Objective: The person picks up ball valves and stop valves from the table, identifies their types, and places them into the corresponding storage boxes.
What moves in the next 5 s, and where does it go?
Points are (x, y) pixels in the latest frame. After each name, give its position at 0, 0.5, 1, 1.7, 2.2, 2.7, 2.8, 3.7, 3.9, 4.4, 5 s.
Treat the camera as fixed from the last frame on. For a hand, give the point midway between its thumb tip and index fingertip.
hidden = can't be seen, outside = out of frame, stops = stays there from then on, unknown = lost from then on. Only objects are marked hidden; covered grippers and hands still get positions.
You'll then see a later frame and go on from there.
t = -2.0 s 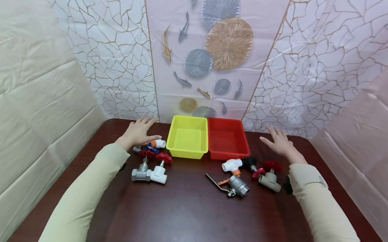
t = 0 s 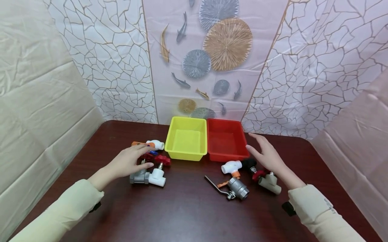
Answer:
silver metal stop valve with red handwheel: (140, 176) (140, 176) (140, 176) (143, 171) (143, 170) (143, 170) (143, 171) (143, 171) (142, 169) (138, 165) (146, 157)
left hand: (159, 156) (153, 166) (148, 174) (153, 177) (154, 178) (153, 179) (154, 179) (151, 179) (151, 178) (145, 173) (152, 166)
right hand: (251, 139) (241, 143) (225, 143) (210, 142) (208, 139) (207, 140) (207, 141) stops

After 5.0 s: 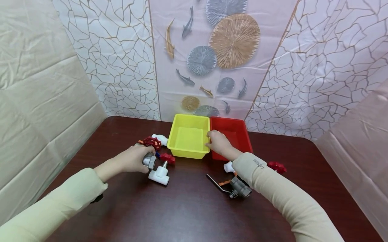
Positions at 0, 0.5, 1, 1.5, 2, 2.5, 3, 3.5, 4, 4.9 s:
silver metal stop valve with red handwheel: (149, 154) (164, 147) (180, 135) (185, 127) (190, 122) (190, 120) (190, 124) (187, 129) stops
left hand: (155, 163) (169, 156) (185, 143) (190, 135) (195, 129) (195, 126) (196, 129) (193, 134) stops

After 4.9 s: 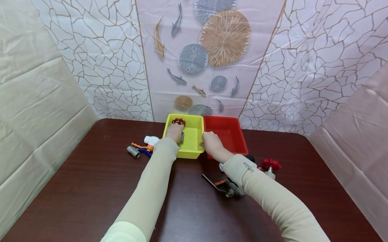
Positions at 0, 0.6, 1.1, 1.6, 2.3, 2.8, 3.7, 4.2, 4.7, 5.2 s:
left hand: (186, 135) (187, 136) (187, 136) (186, 136) (186, 136) (181, 138) (171, 143) (165, 149) (155, 154) (140, 154)
right hand: (204, 142) (204, 143) (204, 143) (204, 143) (205, 143) (206, 140) (198, 143) (181, 156) (164, 176) (156, 178)

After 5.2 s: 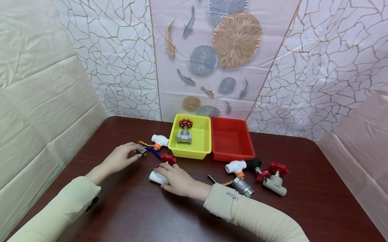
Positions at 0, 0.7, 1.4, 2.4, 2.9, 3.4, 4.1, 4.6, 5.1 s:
white plastic stop valve with red handwheel: (162, 173) (161, 172) (161, 172) (168, 173) (177, 172) (181, 169) (187, 161) (190, 152) (197, 137)
left hand: (147, 152) (147, 148) (153, 147) (165, 138) (173, 133) (175, 134) (176, 137) stops
right hand: (162, 177) (159, 177) (159, 177) (168, 181) (178, 180) (182, 177) (187, 168) (190, 159) (195, 144)

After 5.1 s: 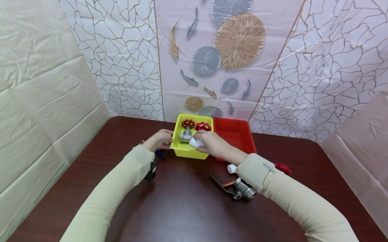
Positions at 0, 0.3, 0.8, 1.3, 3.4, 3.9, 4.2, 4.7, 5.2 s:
white plastic stop valve with red handwheel: (199, 137) (200, 132) (198, 127) (199, 128) hidden hidden hidden (199, 131) (199, 131)
right hand: (198, 144) (199, 139) (199, 132) (200, 135) unknown

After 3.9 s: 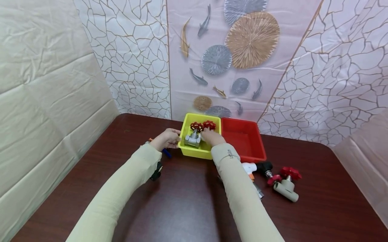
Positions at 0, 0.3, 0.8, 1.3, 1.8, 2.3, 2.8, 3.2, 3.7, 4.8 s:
left hand: (186, 136) (186, 136) (186, 136) (186, 136) (185, 136) (186, 136) (186, 137) (186, 137) (185, 136) (203, 138)

